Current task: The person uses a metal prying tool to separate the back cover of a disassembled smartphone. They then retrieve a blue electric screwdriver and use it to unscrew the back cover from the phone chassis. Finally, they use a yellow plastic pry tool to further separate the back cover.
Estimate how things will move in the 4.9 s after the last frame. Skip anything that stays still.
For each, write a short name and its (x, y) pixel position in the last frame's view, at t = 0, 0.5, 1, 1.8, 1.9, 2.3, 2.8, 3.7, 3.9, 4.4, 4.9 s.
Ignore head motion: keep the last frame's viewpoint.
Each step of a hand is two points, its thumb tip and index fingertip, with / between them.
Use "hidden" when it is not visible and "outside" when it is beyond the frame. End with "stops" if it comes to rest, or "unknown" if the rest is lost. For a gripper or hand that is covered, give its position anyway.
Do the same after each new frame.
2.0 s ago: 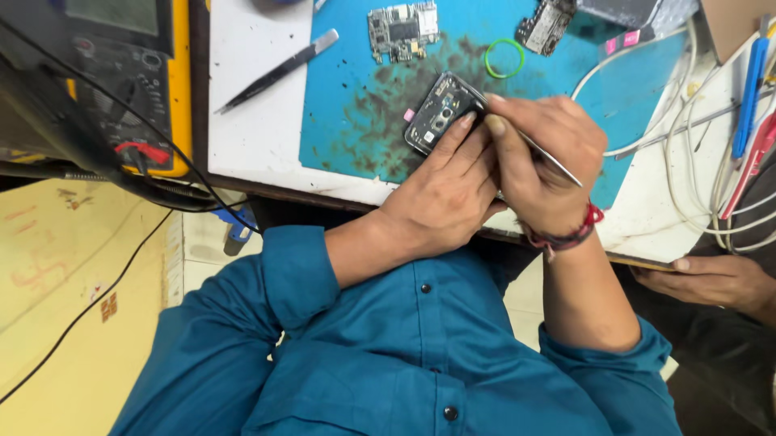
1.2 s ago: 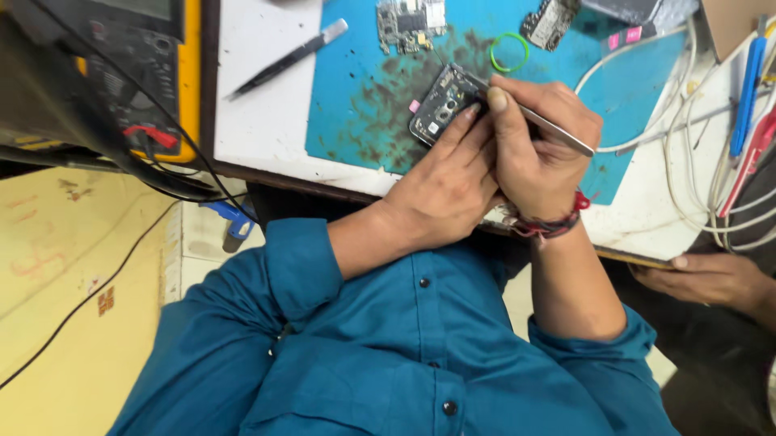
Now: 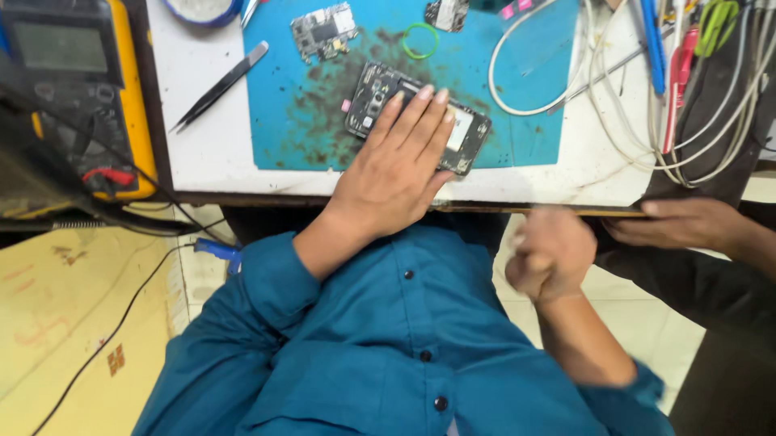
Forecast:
silver metal tweezers: (502, 209) (522, 242) (541, 302) (537, 301) (544, 298) (555, 293) (538, 281) (439, 160) (444, 174) (445, 167) (445, 165)
left hand: (454, 179)/(450, 112) (380, 148)/(356, 54) (384, 151)/(366, 50) (375, 150)/(366, 68) (375, 150)/(363, 79) (357, 142)/(350, 118) (363, 159)/(351, 125) (383, 161)/(360, 112) stops
right hand: (523, 223)/(516, 228) (515, 237)/(520, 234) (532, 276)/(533, 283) (523, 279)/(524, 285) (531, 277)/(531, 283) (540, 273)/(539, 280) (520, 259)/(522, 264) (408, 154)/(407, 139) (410, 170)/(405, 158) (411, 162)/(408, 150) (412, 164)/(408, 150)

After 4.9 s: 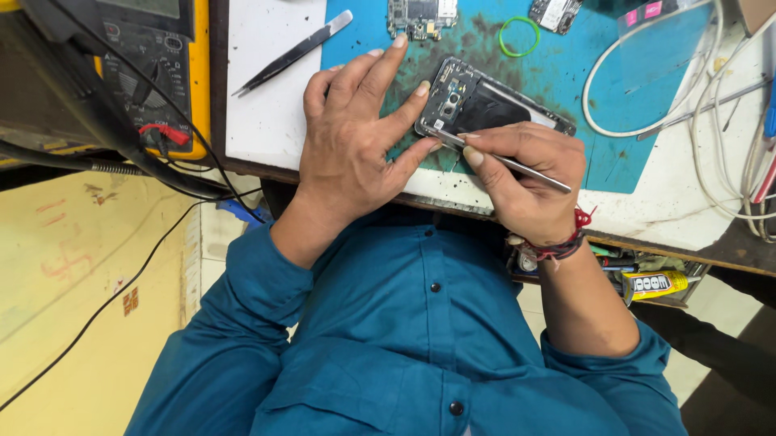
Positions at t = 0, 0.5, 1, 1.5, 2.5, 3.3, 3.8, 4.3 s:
silver metal tweezers: (507, 162) (505, 161) (507, 155) (507, 156) (504, 157) (498, 163) (491, 175) (498, 158)
right hand: (470, 154)/(469, 139) (472, 150)/(471, 136) (476, 142)/(478, 125) (476, 143)/(476, 127) (471, 146)/(472, 129) (467, 151)/(467, 135) (462, 166)/(463, 150) (467, 150)/(467, 131)

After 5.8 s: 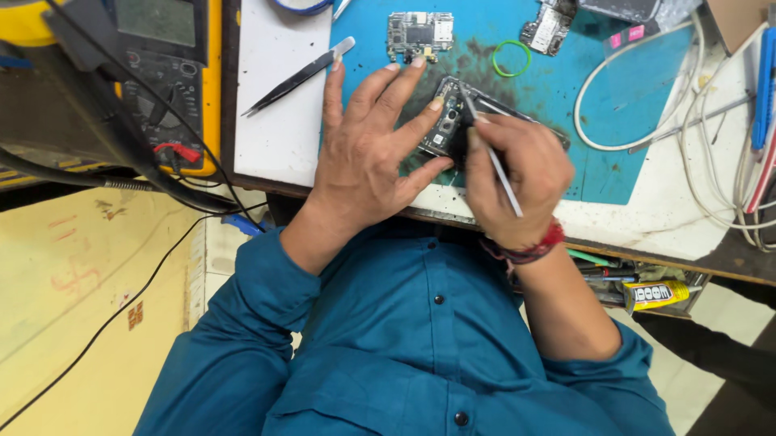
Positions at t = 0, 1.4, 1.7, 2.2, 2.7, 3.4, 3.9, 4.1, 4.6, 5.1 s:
opened black smartphone: (487, 126) (502, 116) (500, 120) (499, 122) (499, 129) (495, 137) stops
silver metal tweezers: (492, 154) (469, 154) (527, 162) (583, 360) (566, 333) (649, 310) (576, 190) (546, 169) (540, 176) (545, 180)
left hand: (448, 164)/(437, 104) (439, 156)/(433, 104) (445, 156)/(432, 107) (449, 165)/(442, 98) (466, 170)/(459, 77) (466, 190)/(453, 99) (477, 185)/(479, 128) stops
right hand: (480, 135)/(487, 128) (456, 137)/(460, 125) (514, 132)/(521, 120) (608, 334)/(591, 332) (571, 300)/(557, 300) (699, 298)/(639, 279) (555, 180)/(574, 162) (529, 149)/(534, 132) (525, 155)/(532, 146) (535, 153)/(539, 145)

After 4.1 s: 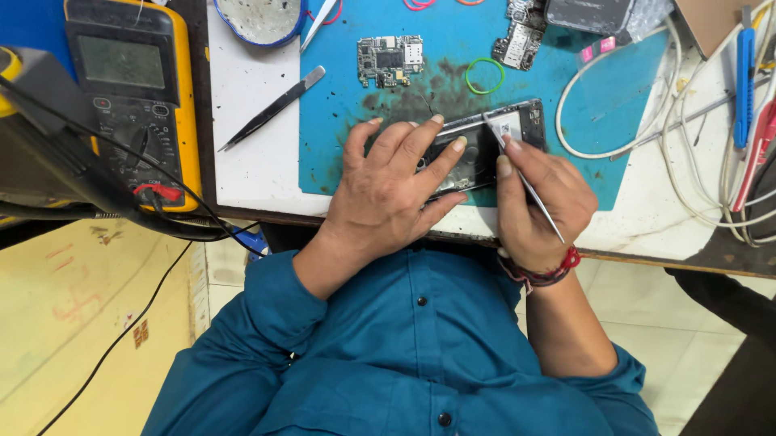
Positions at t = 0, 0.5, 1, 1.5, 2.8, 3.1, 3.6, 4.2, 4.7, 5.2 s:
silver metal tweezers: (525, 180) (520, 188) (525, 191) (532, 194) (525, 190) (522, 189) (514, 191) (514, 194) (560, 169) (561, 162)
left hand: (462, 197)/(459, 142) (463, 199)/(458, 144) (462, 198)/(458, 145) (461, 199)/(457, 144) (461, 198)/(457, 145) (461, 199)/(457, 144) (464, 197)/(458, 143) (460, 197)/(456, 144) (460, 194)/(468, 126) (473, 189)/(489, 103)
right hand: (507, 160)/(511, 145) (504, 167)/(510, 158) (514, 164)/(518, 157) (516, 162)/(519, 153) (514, 162)/(520, 152) (513, 163)/(517, 153) (505, 166)/(510, 159) (501, 167)/(506, 160) (552, 151)/(564, 133) (550, 126)/(554, 109)

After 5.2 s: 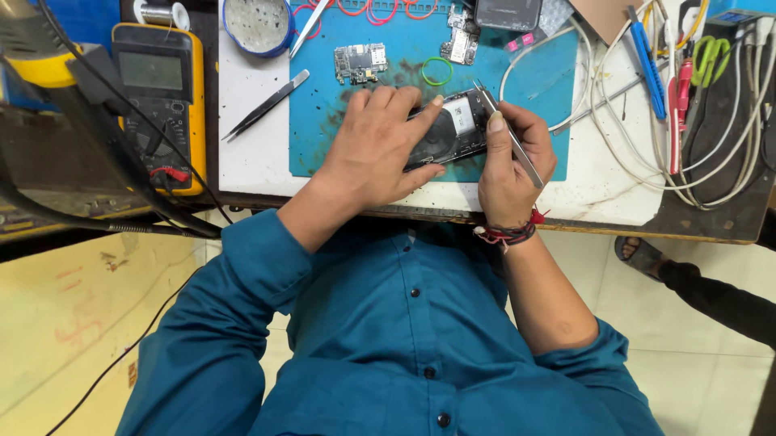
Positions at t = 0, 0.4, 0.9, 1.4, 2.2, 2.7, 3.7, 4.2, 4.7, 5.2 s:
opened black smartphone: (439, 133) (447, 130) (456, 131) (462, 132) (425, 137) (446, 118) stops
silver metal tweezers: (510, 138) (514, 133) (519, 133) (521, 137) (481, 88) (539, 101) hidden hidden hidden hidden
left hand: (443, 174)/(445, 96) (453, 177)/(452, 86) (465, 185)/(464, 84) (472, 188)/(468, 75) (404, 182)/(362, 110) (357, 142)/(355, 106) (444, 217)/(386, 190) outside outside outside
right hand: (495, 107)/(498, 97) (505, 100)/(506, 86) (514, 107)/(516, 92) (519, 115)/(520, 98) (420, 122)/(450, 87) (476, 78)/outside (587, 381)/(652, 368) outside outside outside

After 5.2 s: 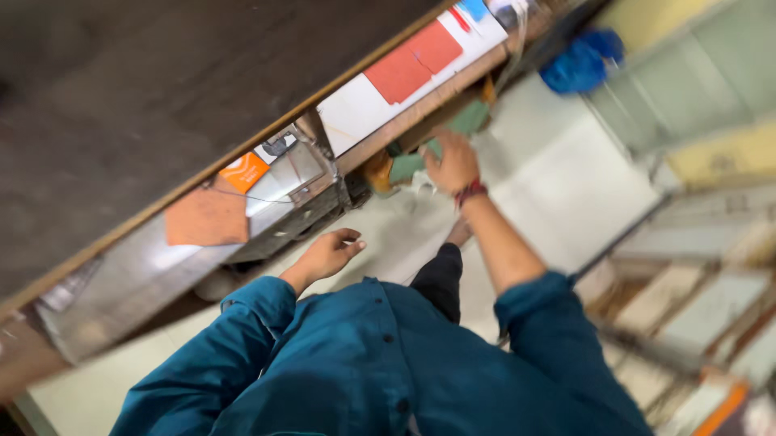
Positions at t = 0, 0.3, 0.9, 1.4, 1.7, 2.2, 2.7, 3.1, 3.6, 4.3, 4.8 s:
blue electric screwdriver: (473, 10) outside (483, 36) (443, 244) (444, 309) (373, 407) outside outside outside outside outside
yellow plastic bottle-shaped tool: hidden hidden (334, 72) (334, 72) (334, 72) hidden hidden hidden outside outside outside
left hand: (380, 232)/(372, 222) (441, 173)/(429, 175) (464, 95)/(436, 114) (435, 230)/(419, 236) (437, 296)/(431, 301) (366, 389)/(358, 395) outside outside outside outside outside
right hand: (404, 131)/(417, 102) outside (467, 47)/(467, 63) (298, 21)/(293, 22) (314, 15)/(306, 16) (339, 73)/(344, 58) (278, 197)/(284, 185) (118, 411)/(130, 390) outside outside outside

